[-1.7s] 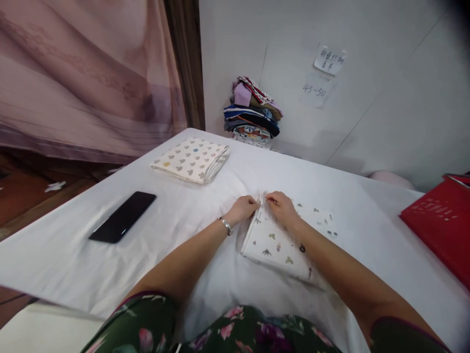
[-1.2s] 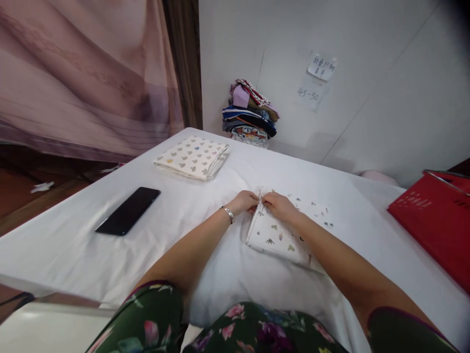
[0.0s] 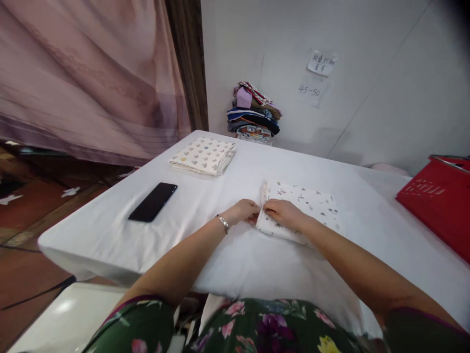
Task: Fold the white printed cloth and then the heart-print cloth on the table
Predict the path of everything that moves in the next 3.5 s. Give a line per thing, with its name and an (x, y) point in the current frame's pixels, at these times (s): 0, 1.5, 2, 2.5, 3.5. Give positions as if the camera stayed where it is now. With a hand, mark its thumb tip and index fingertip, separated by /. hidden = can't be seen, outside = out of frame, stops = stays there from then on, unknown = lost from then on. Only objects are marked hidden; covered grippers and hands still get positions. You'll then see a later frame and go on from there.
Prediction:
left hand: (261, 210)/(260, 212) (265, 216)/(259, 217) (295, 210)/(288, 194) (293, 198)/(280, 187) (275, 192)/(267, 194)
right hand: (267, 211)/(262, 213) (310, 220)/(310, 207) (308, 205)/(311, 195) (309, 199)/(312, 191) (334, 205)/(325, 210)

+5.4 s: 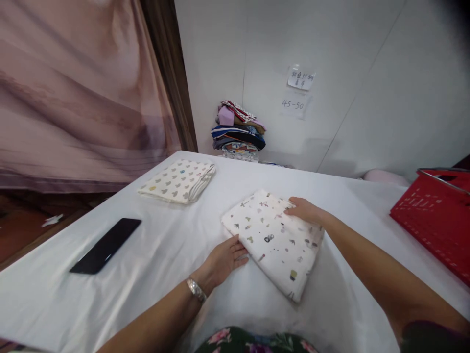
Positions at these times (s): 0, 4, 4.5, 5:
cream cloth with heart-like mushroom print: (179, 180) (180, 180) (228, 210) (260, 220)
left hand: (240, 236)/(248, 240) (193, 201)/(188, 190) (243, 203)/(238, 201) (207, 164)/(218, 168)

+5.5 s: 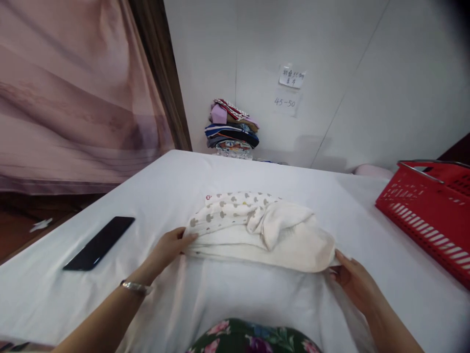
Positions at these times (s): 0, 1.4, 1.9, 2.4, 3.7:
cream cloth with heart-like mushroom print: (261, 230) (244, 234) (281, 246) (270, 259) (261, 220)
left hand: (197, 233)/(193, 232) (162, 183)/(162, 195) (119, 182)/(126, 191) (187, 260)/(179, 246) unknown
right hand: (333, 252)/(325, 250) (290, 236)/(290, 239) unknown

